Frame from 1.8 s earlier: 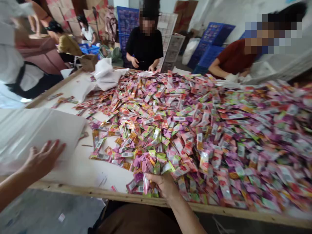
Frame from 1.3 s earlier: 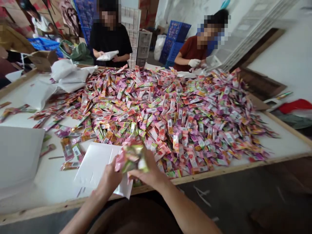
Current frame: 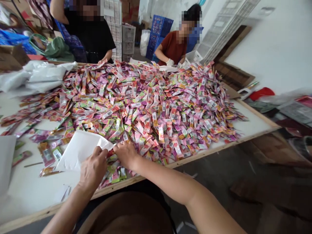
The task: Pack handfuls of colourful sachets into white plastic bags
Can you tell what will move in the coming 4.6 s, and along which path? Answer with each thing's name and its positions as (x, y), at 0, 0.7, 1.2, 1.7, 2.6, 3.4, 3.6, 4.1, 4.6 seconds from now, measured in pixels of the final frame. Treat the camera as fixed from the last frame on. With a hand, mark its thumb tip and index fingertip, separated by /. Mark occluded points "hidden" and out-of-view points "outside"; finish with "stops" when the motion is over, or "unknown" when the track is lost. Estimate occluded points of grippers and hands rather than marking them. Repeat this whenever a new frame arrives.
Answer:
white plastic bag: (83, 152) (91, 145) (89, 143) (88, 140) hidden (37, 175) (37, 180) (31, 197) (50, 194)
handful of colourful sachets: (112, 153) (112, 150) (115, 148) (116, 152) (87, 166) (76, 181) hidden hidden hidden
left hand: (104, 153)/(107, 153) (105, 154)/(102, 158) (112, 158)/(115, 160) (114, 160)/(116, 161) unknown
right hand: (118, 155)/(117, 150) (117, 155)/(115, 149) (117, 156)/(118, 150) (116, 156)/(117, 154) (84, 172)/(79, 155) (77, 186)/(66, 175) (79, 178)/(69, 170) unknown

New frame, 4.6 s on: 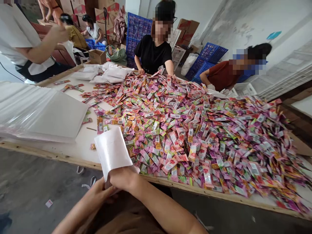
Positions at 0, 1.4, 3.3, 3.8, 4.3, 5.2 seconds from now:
white plastic bag: (113, 151) (118, 158) (104, 84) (108, 90) (108, 90) hidden
left hand: (117, 189)/(114, 189) (104, 181)/(121, 170) (101, 87)/(101, 89) unknown
right hand: (111, 174)/(108, 177) (187, 208)/(192, 211) unknown

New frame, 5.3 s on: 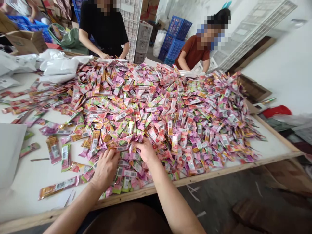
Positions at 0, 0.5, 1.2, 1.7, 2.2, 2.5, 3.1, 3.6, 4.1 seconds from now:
handful of mostly purple and orange sachets: (134, 144) (126, 147) (114, 166) (81, 181) (45, 196) (36, 204) (31, 210) (35, 209) (34, 207)
left hand: (116, 160)/(121, 156) (117, 157)/(118, 157) (111, 169)/(114, 161) unknown
right hand: (131, 141)/(132, 141) (124, 148)/(126, 148) (109, 180)/(113, 170) (110, 191)/(106, 182) (121, 141)/(120, 140) (115, 138)/(116, 139) (95, 174)/(91, 177) (116, 154)/(113, 153) (89, 186)/(88, 189)

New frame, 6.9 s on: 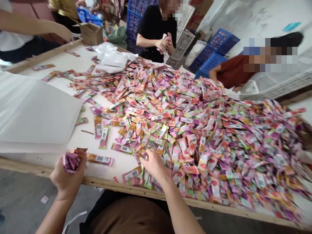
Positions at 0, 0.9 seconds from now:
right hand: (141, 155)/(142, 156) (99, 135)/(103, 134)

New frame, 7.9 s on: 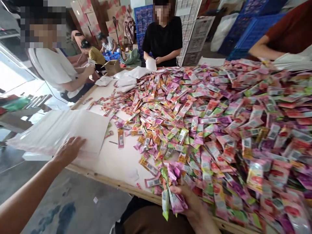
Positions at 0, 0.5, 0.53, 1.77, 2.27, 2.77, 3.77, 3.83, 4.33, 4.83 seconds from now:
handful of mostly purple and orange sachets: (173, 189) (169, 164) (167, 165) (171, 167) (177, 179) (157, 168) (152, 201) (153, 204) (161, 227) hidden
white plastic bag: (84, 133) (140, 154) (145, 156) (194, 143) (182, 139) (161, 149) (158, 202) (159, 217) (157, 214) (162, 215)
right hand: (172, 186)/(172, 188) (170, 175)/(169, 161) (169, 175)/(168, 161) (167, 165)/(165, 153) (172, 166)/(170, 155) (152, 169)/(155, 154) (156, 202)/(152, 191) unknown

